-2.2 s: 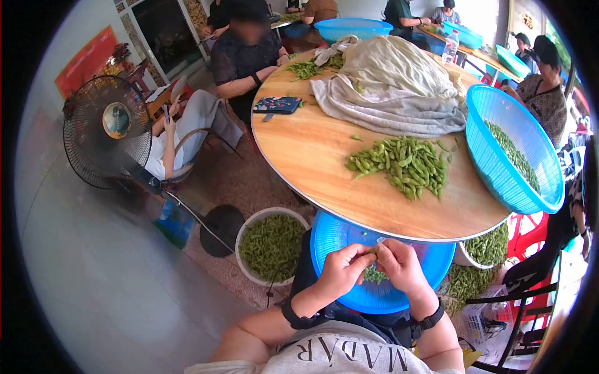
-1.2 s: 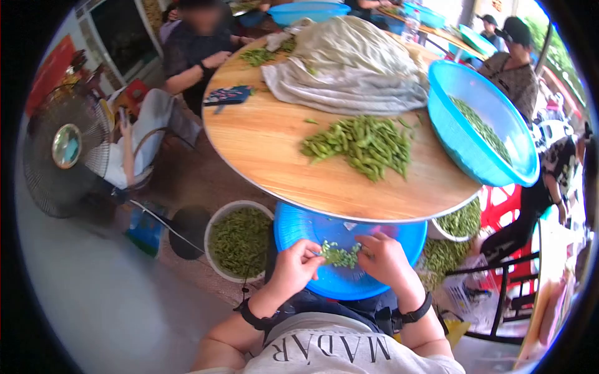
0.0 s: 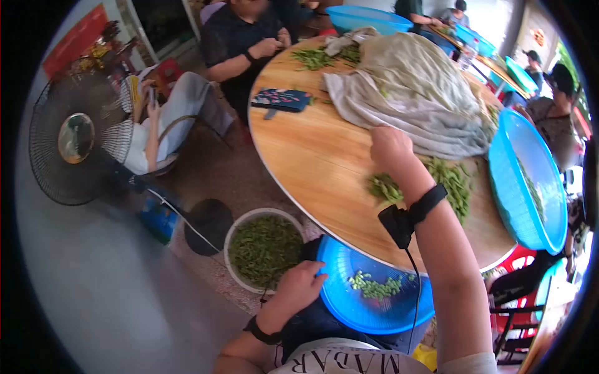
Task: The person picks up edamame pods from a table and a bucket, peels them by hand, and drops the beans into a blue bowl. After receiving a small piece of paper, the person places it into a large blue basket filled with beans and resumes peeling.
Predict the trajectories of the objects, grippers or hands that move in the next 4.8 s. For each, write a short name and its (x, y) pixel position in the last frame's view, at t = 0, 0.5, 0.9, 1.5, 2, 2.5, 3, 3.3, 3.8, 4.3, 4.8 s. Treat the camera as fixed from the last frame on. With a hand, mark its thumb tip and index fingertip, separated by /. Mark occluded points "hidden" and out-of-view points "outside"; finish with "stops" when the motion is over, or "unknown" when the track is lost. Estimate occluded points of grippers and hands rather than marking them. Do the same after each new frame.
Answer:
green edamame pod: (392, 188) (395, 225) (396, 257) (436, 309) (431, 310) (422, 318) (407, 300) hidden hidden hidden hidden
small green edamame pod: hidden hidden (371, 183) (371, 183) (371, 183) (371, 183) (371, 183) (371, 183) (371, 183) (371, 185) (353, 223)
left hand: (325, 277)/(322, 265) (341, 275)/(341, 266) (390, 274)/(391, 257) (413, 305)/(415, 301) (406, 308)/(407, 306) (393, 305)/(393, 306) (381, 297)/(380, 296) (323, 262)/(324, 256) (328, 287)/(313, 267) (330, 296)/(311, 277) (337, 270)/(343, 262)
right hand: (378, 146)/(376, 146) (383, 188)/(381, 183) (399, 257)/(401, 248) (434, 298)/(421, 311) (419, 303)/(414, 315) (406, 318)/(414, 311) (396, 309)/(400, 300) (440, 206)/(446, 201) (469, 226)/(465, 219) (374, 215)/(379, 214) (365, 231)/(366, 226)

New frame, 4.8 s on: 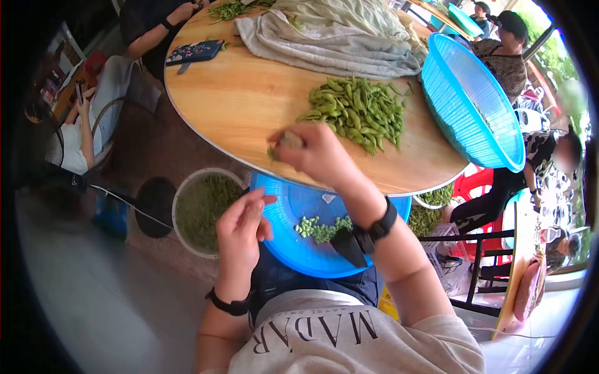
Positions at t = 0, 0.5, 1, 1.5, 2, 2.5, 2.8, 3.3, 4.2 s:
small green edamame pod: (273, 151) (322, 216) (333, 227) (317, 230) (301, 230) hidden hidden hidden hidden
left hand: (259, 201)/(265, 192) (332, 223)/(334, 215) (339, 231)/(341, 227) (320, 226)/(324, 229) (300, 227)/(302, 229) (191, 215)/(192, 214) (197, 223)/(197, 221) (229, 227)/(228, 222) (245, 222)/(243, 227)
right hand: (278, 150)/(280, 147) (352, 209)/(344, 213) (349, 218)/(354, 235) (332, 235)/(341, 236) (318, 233)/(314, 223) (329, 143)/(334, 144) (329, 140)/(335, 133) (346, 157)/(351, 150) (351, 160)/(357, 152)

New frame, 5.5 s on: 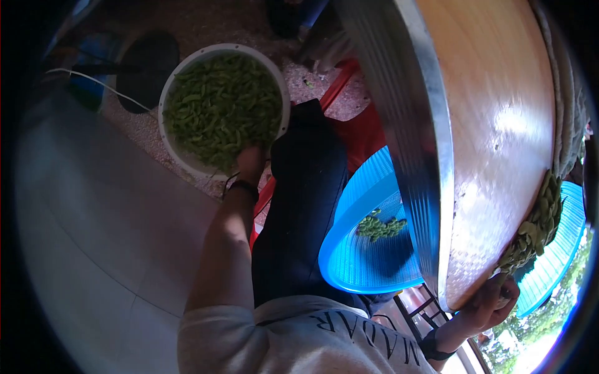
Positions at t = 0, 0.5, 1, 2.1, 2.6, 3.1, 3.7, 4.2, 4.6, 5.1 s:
left hand: (261, 151)/(260, 148) (262, 151)/(261, 146) (261, 151)/(261, 148) (258, 153)/(255, 146) (359, 256)/(374, 255) (267, 119)/(269, 113) (272, 124)/(272, 123) (276, 127)/(274, 125) (275, 130)/(276, 126) (268, 137)/(266, 131)

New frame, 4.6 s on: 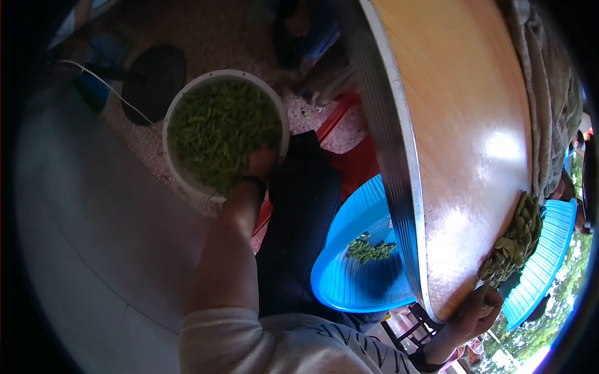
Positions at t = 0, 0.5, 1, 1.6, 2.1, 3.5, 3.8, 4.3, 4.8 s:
green edamame pod: hidden hidden hidden (442, 351) (425, 356) (423, 350) (408, 347) (401, 340) hidden
left hand: (273, 158)/(274, 154) (266, 164)/(264, 158) (232, 155)/(230, 149) (414, 370)/(434, 371) (419, 357)/(427, 356) (419, 349)/(416, 347) (411, 342)/(408, 340) (403, 340)/(403, 337) (371, 330)/(377, 313)
right hand: (479, 296)/(485, 293) (476, 297)/(483, 295) (475, 295)/(481, 293) (445, 354)/(443, 346) (432, 358)/(422, 353) (432, 355)/(417, 353) (411, 355)/(416, 343) (411, 347)/(417, 340) (503, 287)/(507, 281)

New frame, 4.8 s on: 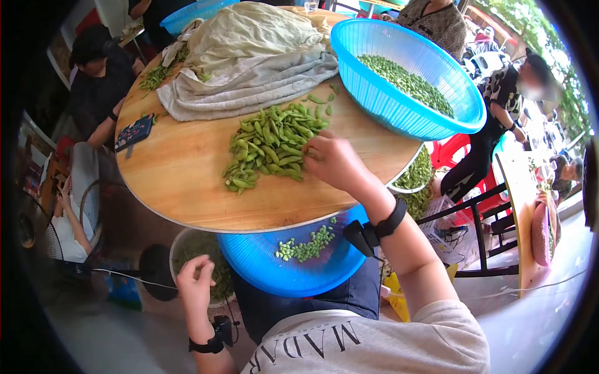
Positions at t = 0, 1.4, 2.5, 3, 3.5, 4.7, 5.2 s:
green edamame pod: (305, 154) (298, 251) (302, 244) (306, 248) (309, 250) (303, 261) (303, 261)
left hand: (212, 265)/(207, 255) (300, 260)/(297, 249) (296, 252)/(300, 242) (300, 249)/(300, 244) (306, 242)/(309, 250) (305, 263)/(298, 250) (301, 267)/(294, 255)
right hand: (310, 157)/(310, 151) (302, 250)/(303, 260) (316, 246)/(311, 244) (309, 248)/(307, 249) (315, 252)/(319, 247) (310, 267)/(312, 257) (316, 261)/(314, 255)

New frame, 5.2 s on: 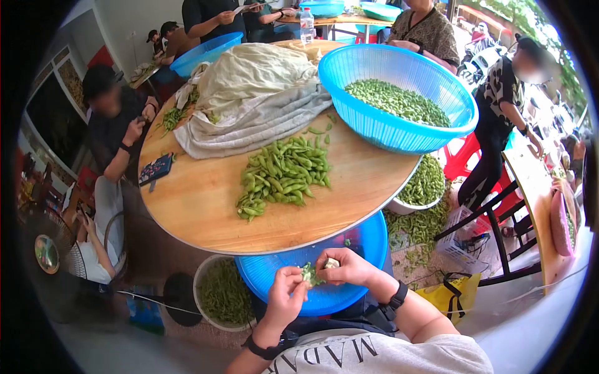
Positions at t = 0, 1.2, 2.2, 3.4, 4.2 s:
small white paper slip: (240, 9) (240, 9) (333, 27) (386, 103) (379, 60)
left hand: (306, 283)/(300, 272) (287, 277)/(288, 272) (288, 273)/(290, 272) (303, 283)/(301, 276) (323, 271)/(327, 264)
right hand: (318, 276)/(318, 271) (313, 33)/(314, 31) (348, 37)/(357, 34) (407, 96)/(398, 86) (390, 62)/(388, 66)

